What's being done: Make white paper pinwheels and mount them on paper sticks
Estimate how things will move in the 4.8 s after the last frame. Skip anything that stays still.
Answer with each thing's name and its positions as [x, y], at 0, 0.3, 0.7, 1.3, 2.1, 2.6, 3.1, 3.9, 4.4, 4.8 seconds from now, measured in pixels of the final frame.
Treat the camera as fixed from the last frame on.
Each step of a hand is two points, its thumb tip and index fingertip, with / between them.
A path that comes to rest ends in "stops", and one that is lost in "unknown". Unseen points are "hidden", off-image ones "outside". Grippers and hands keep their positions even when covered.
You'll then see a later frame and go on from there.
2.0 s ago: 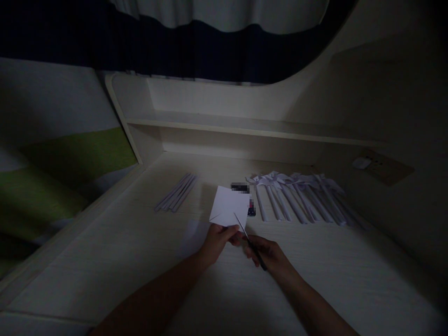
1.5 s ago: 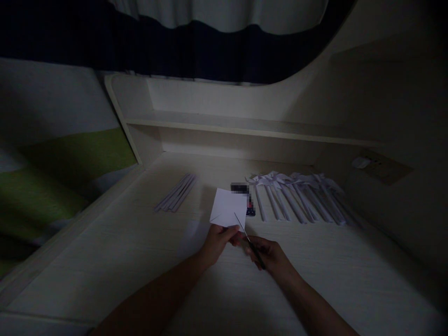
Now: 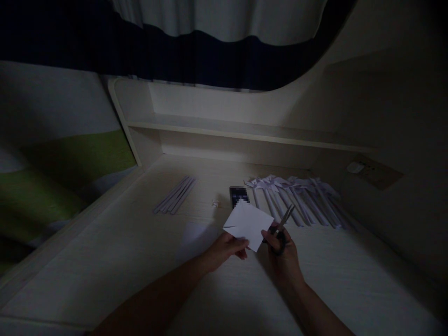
white paper square (pinwheel head): [248, 224] [227, 211] [220, 209] [220, 208] [220, 208] [220, 208] [224, 211] stops
black-handled scissors: [279, 232] [261, 239] [247, 245] stops
left hand: [248, 243]/[249, 242] [233, 226]/[236, 231] [230, 223]/[232, 228] [230, 223]/[232, 226] [230, 223]/[232, 227] [230, 223]/[232, 226] [233, 226]/[234, 226] [234, 227]/[234, 228] [234, 228]/[234, 226] [228, 220]/[228, 220]
right hand: [265, 231]/[272, 224] [249, 239]/[250, 231] [243, 250]/[239, 241] [243, 250]/[238, 243] [245, 248]/[239, 243] [245, 250]/[237, 244] stops

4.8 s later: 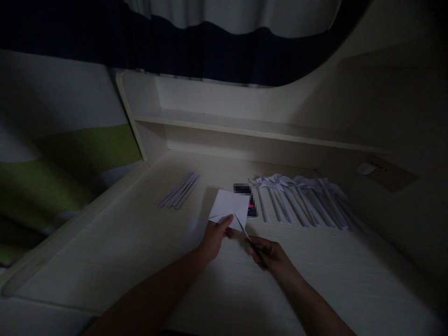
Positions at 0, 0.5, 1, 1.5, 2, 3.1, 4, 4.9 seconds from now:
white paper square (pinwheel head): [230, 209] [230, 210] [254, 230] [251, 221] [223, 203] [228, 208] [231, 208] [233, 211]
black-handled scissors: [253, 245] [264, 237] [284, 232] [279, 233] [256, 247] stops
left hand: [233, 217]/[233, 216] [230, 219]/[229, 216] [241, 231]/[244, 231] [253, 239]/[254, 240] [234, 217]/[237, 225] [239, 223]/[239, 222] [242, 225]/[241, 227] [243, 228]/[244, 232]
right hand: [248, 248]/[244, 241] [258, 237]/[256, 233] [269, 234]/[275, 225] [264, 233]/[270, 227] [247, 251]/[246, 240] [247, 253]/[244, 244] [248, 253]/[244, 245] [246, 252]/[240, 243]

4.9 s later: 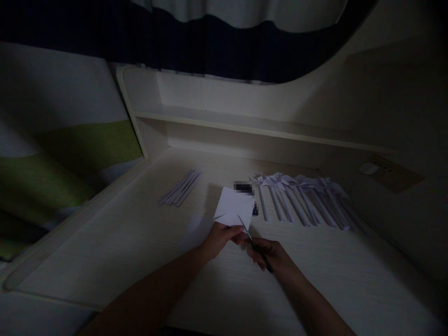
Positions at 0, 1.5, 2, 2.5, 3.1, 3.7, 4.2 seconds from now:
white paper square (pinwheel head): [234, 209] [228, 211] [212, 201] [220, 205] [238, 213] [232, 214] [239, 222]
black-handled scissors: [256, 246] [263, 255] [262, 250] [260, 244] [266, 252] stops
left hand: [244, 227]/[244, 230] [227, 212]/[227, 209] [212, 203]/[211, 201] [219, 208]/[218, 203] [221, 207]/[231, 205] [232, 218]/[233, 214] [239, 227]/[241, 223]
right hand: [246, 251]/[241, 242] [253, 258]/[249, 252] unknown

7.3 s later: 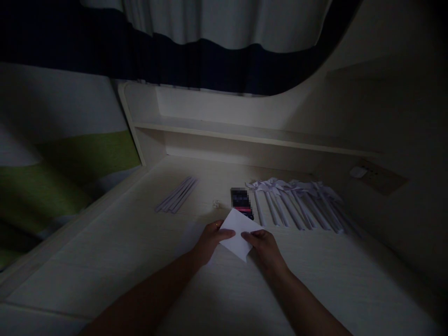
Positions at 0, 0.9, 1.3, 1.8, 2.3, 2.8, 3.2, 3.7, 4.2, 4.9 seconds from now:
white paper square (pinwheel head): [239, 232] [237, 233] [237, 233] [240, 247] [237, 248] [235, 247] [235, 246] [235, 244] [237, 250] [241, 230]
left hand: [235, 234]/[237, 229] [236, 236]/[234, 228] [235, 235]/[236, 228] [239, 250]/[240, 241] [238, 249]/[240, 240] [236, 248]/[239, 238] [236, 248]/[239, 238] [236, 246]/[239, 235] [239, 253]/[238, 241] [238, 232]/[239, 227]

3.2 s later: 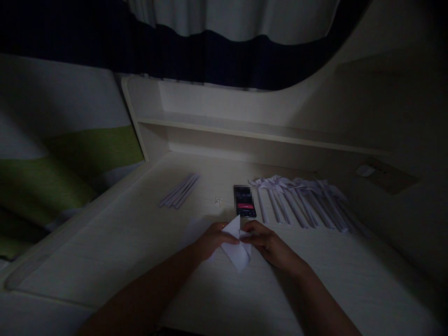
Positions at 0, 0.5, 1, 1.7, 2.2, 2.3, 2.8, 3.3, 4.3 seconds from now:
white paper square (pinwheel head): [238, 242] [238, 240] [239, 246] [244, 226] [239, 229] [239, 232] [242, 246] stops
left hand: [238, 244]/[242, 235] [239, 242]/[242, 231] [241, 249]/[241, 237] [241, 229]/[242, 224] [239, 234]/[241, 231] [239, 238]/[241, 236] [240, 250]/[241, 248] [238, 250]/[239, 247] [238, 246]/[238, 245]
right hand: [248, 244]/[236, 245] [250, 240]/[238, 242] [242, 247]/[237, 241] [247, 229]/[250, 231] [243, 230]/[247, 232] [254, 222]/[253, 222] [250, 233]/[248, 233] [250, 245]/[242, 244] [247, 247]/[238, 248]

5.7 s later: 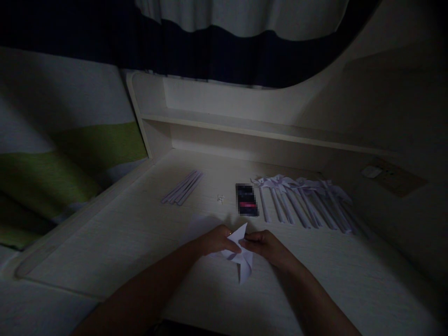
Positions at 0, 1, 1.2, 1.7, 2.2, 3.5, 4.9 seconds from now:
white paper square (pinwheel head): [240, 249] [246, 225] [245, 224] [242, 229] [245, 244] [242, 244] [240, 245]
left hand: [241, 253]/[240, 251] [243, 228]/[246, 226] [244, 231]/[245, 227] [241, 232]/[241, 231] [242, 247]/[243, 246] [240, 245]/[242, 244] [239, 243]/[243, 241]
right hand: [242, 245]/[240, 250] [249, 228]/[249, 227] [246, 229]/[246, 230] [250, 224]/[251, 225] [251, 230]/[250, 230] [254, 242]/[244, 233] [249, 245]/[240, 242]

